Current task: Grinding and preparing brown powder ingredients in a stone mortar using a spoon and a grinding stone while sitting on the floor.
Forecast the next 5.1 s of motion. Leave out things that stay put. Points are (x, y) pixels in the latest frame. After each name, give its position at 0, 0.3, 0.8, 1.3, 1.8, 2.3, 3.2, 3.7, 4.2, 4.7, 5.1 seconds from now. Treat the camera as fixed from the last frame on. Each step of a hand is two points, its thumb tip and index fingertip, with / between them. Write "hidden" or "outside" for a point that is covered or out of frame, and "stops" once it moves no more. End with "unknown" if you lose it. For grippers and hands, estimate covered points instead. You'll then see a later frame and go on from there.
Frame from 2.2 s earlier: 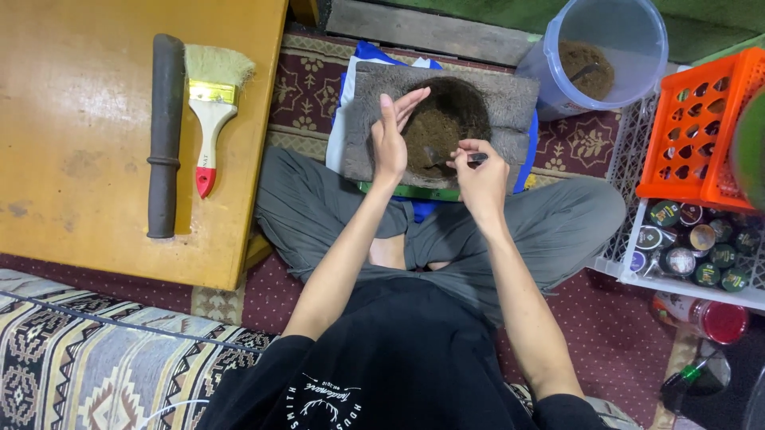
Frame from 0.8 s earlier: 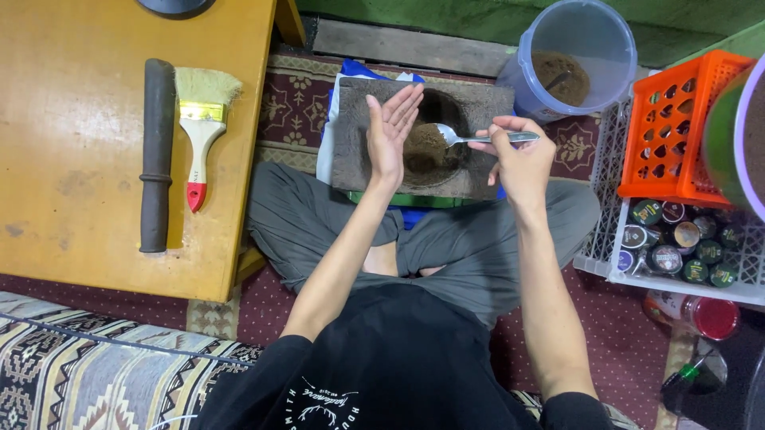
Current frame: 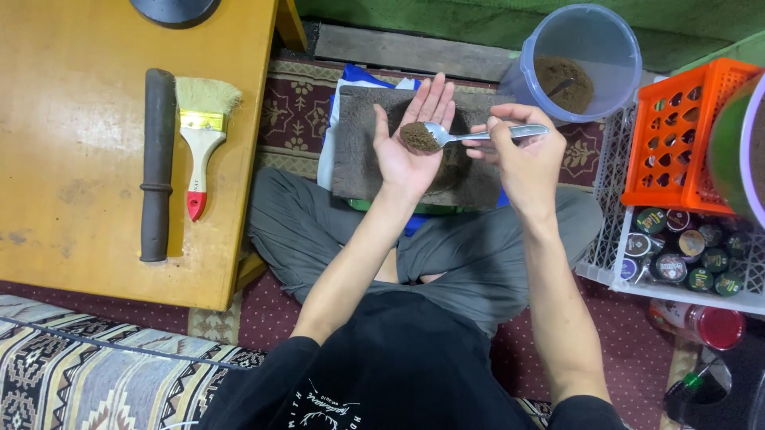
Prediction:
metal spoon: (472, 136) (498, 143) (643, 175) outside outside outside outside outside outside outside outside
left hand: (373, 103)/(428, 79) (388, 100)/(454, 76) (517, 97)/(616, 88) (673, 110)/outside (748, 86)/outside outside outside outside outside outside outside
right hand: (495, 124)/(496, 111) (528, 131)/(531, 116) (685, 166)/(691, 151) outside outside outside outside outside outside outside outside

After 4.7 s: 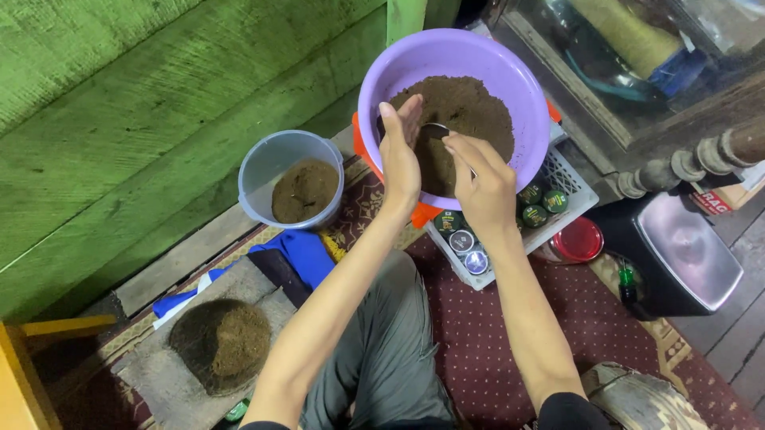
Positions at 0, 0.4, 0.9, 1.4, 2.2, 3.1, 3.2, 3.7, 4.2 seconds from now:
metal spoon: (449, 136) (444, 146) (449, 142) (451, 140) (404, 173) (226, 354) (216, 351) (245, 325) (255, 316)
left hand: (381, 106)/(417, 92) (378, 110)/(411, 95) (382, 103)/(388, 102) (379, 113)/(387, 109) (297, 157)/(337, 116) (152, 384)/(171, 333) stops
right hand: (454, 147)/(444, 143) (453, 157)/(446, 150) (463, 155)/(457, 148) (466, 149)/(462, 140) (436, 172)/(444, 149) (239, 355)/(226, 367) (230, 352)/(219, 363) (251, 332)/(245, 325) (268, 319)/(267, 306)

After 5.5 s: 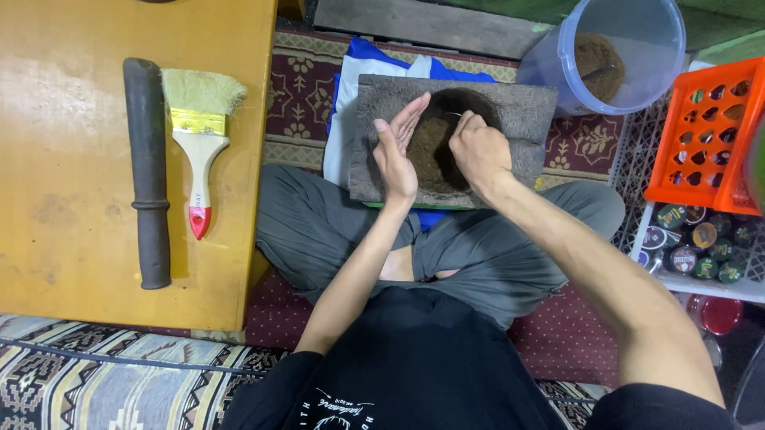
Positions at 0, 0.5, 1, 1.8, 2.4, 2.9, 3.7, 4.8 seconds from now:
metal spoon: (458, 116) (464, 133) (448, 132) (451, 131) (469, 140) (452, 120) (450, 139) (446, 125)
left hand: (377, 123)/(422, 97) (377, 126)/(423, 101) (376, 122)/(423, 96) (383, 120)/(427, 99) (394, 115)/(437, 100) (392, 125)/(435, 105) (381, 131)/(428, 113) (396, 98)/(448, 87)
right hand: (472, 126)/(477, 119) (478, 148)/(482, 140) (468, 140)/(473, 133) (470, 139)/(472, 125) (482, 151)/(485, 146) (474, 120)/(471, 109) (467, 138)/(467, 140) (467, 128)/(465, 139)

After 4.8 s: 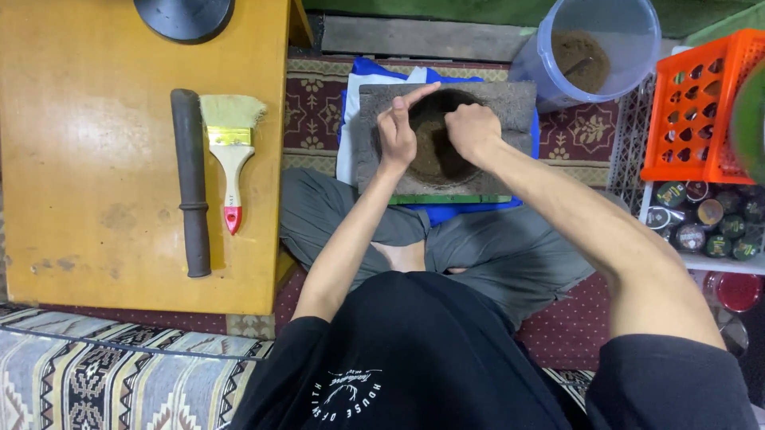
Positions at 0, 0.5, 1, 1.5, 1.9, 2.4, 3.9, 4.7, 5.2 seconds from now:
metal spoon: (445, 123) (458, 130) (457, 147) (444, 124) (442, 113) (445, 114) (444, 113) (447, 140) (440, 122)
left hand: (391, 98)/(437, 85) (393, 100)/(440, 92) (395, 104)/(439, 93) (419, 104)/(443, 91) (432, 83)/(449, 76) (437, 78)/(451, 72) (426, 77)/(448, 75) (427, 83)/(449, 82) (426, 83)/(447, 82)
right hand: (464, 124)/(464, 135) (471, 143)/(471, 148) (473, 162)/(475, 167) (458, 123)/(460, 116) (454, 117)/(458, 110) (459, 119)/(462, 114) (455, 119)/(461, 117) (461, 138)/(464, 133) (452, 118)/(455, 112)

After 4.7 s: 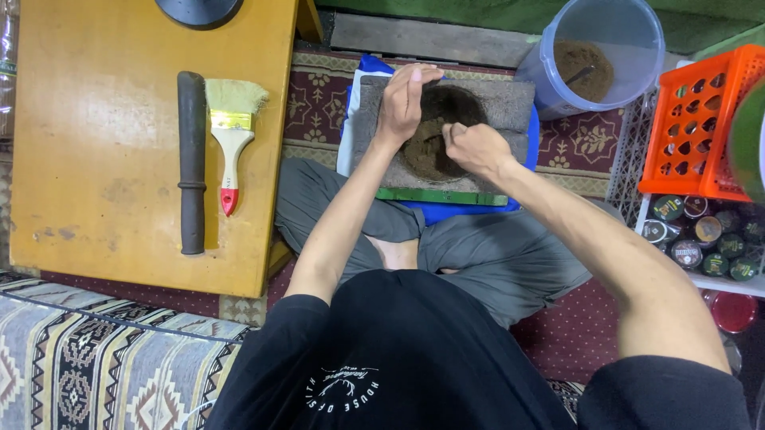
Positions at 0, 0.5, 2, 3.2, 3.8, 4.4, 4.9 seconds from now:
metal spoon: (441, 136) (435, 118) (460, 164) stops
right hand: (455, 136)/(458, 130) (446, 115)/(450, 109) (446, 173)/(455, 175) (444, 171)/(453, 172) (433, 163)/(439, 169) (435, 167)/(446, 168) (434, 164)/(441, 165)

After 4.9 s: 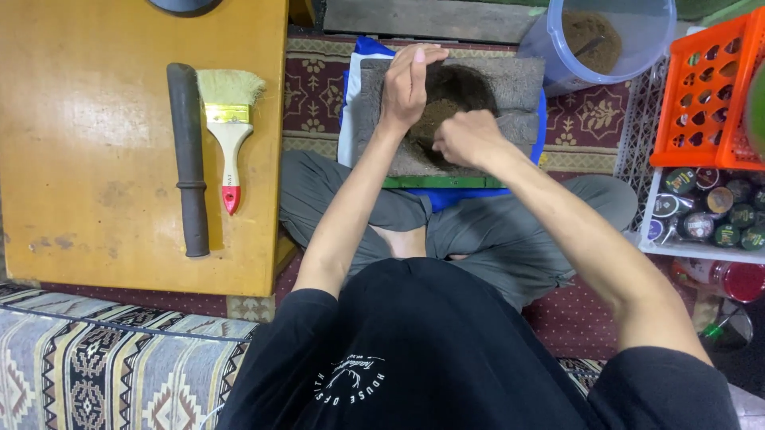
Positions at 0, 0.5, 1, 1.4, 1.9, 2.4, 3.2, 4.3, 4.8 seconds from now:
metal spoon: (464, 139) (475, 131) (470, 116) (467, 129) (466, 147) (462, 150) (479, 124) (444, 119) (445, 121)
right hand: (439, 144)/(446, 145) (465, 148)/(474, 148) (462, 150)/(468, 148) (455, 153)/(461, 153) (465, 147)/(472, 149) (456, 154)/(470, 151) (462, 140)/(472, 138) (446, 123)/(439, 112) (458, 128)/(451, 113)

